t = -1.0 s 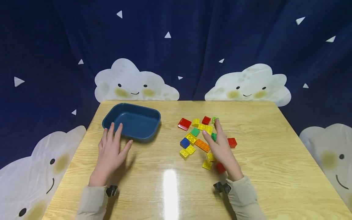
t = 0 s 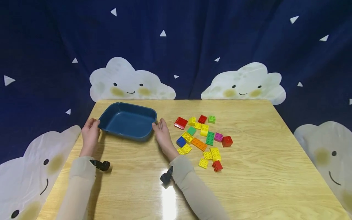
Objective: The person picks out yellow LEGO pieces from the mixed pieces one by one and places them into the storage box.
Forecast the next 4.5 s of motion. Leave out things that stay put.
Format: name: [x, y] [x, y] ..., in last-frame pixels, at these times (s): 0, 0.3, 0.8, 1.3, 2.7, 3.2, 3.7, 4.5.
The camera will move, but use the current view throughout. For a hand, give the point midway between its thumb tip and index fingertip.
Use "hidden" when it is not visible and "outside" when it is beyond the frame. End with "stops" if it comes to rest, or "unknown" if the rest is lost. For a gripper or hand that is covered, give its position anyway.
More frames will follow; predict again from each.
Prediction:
blue storage box: [128, 122] [127, 121] [128, 122] [134, 120] [146, 144] [149, 145] stops
left hand: [98, 119] [100, 122] [102, 125] [108, 132] [154, 182] [150, 181] [148, 180] [124, 134]
right hand: [160, 120] [154, 123] [156, 121] [164, 115] [156, 117] [156, 119] [160, 110] [184, 108]

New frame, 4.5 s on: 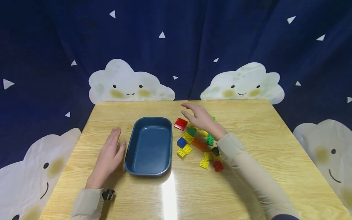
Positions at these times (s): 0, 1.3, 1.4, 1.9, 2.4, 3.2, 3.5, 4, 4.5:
yellow LEGO brick: [217, 156] [217, 156] [217, 156] [217, 156] [214, 153] [214, 152] [213, 152] [213, 148] [204, 137]
left hand: [124, 136] [133, 146] stops
right hand: [183, 109] [210, 138] [211, 141] [215, 151] [215, 153] [215, 152] [215, 153] [214, 148] [205, 137]

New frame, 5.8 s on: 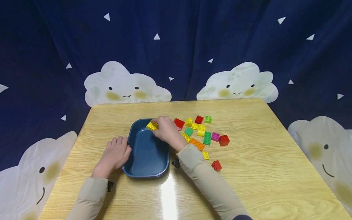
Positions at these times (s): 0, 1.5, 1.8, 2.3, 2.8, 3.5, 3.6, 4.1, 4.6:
yellow LEGO brick: [152, 126] [139, 130] [141, 133] [140, 133] [144, 133] stops
right hand: [154, 126] [143, 130] [143, 132] [142, 131] [141, 130] [155, 115] [160, 114] [191, 113] [202, 125]

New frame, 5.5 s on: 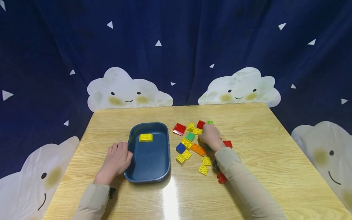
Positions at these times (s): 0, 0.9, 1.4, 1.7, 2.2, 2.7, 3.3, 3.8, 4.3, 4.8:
yellow LEGO brick: [202, 136] [202, 130] [196, 127] [188, 126] [172, 130] [154, 136] [143, 141] [141, 144] stops
right hand: [203, 136] [204, 133] [198, 129] [189, 128] [174, 130] [155, 137] [146, 140] [144, 142] stops

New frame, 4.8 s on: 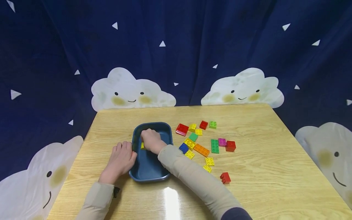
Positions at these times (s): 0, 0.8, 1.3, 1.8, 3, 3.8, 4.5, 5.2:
right hand: [147, 143] [146, 140] [148, 129] [168, 123] [191, 138] [191, 144] stops

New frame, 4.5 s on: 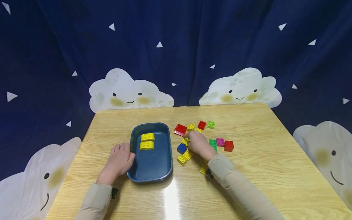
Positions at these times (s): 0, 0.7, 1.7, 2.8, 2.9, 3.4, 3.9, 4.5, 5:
yellow LEGO brick: [185, 142] [183, 140] [182, 132] [146, 140] [145, 141] [145, 152] [145, 157] stops
right hand: [188, 140] [187, 142] [183, 131] [148, 139] [147, 141] [146, 151] [146, 155] [147, 152] [148, 148]

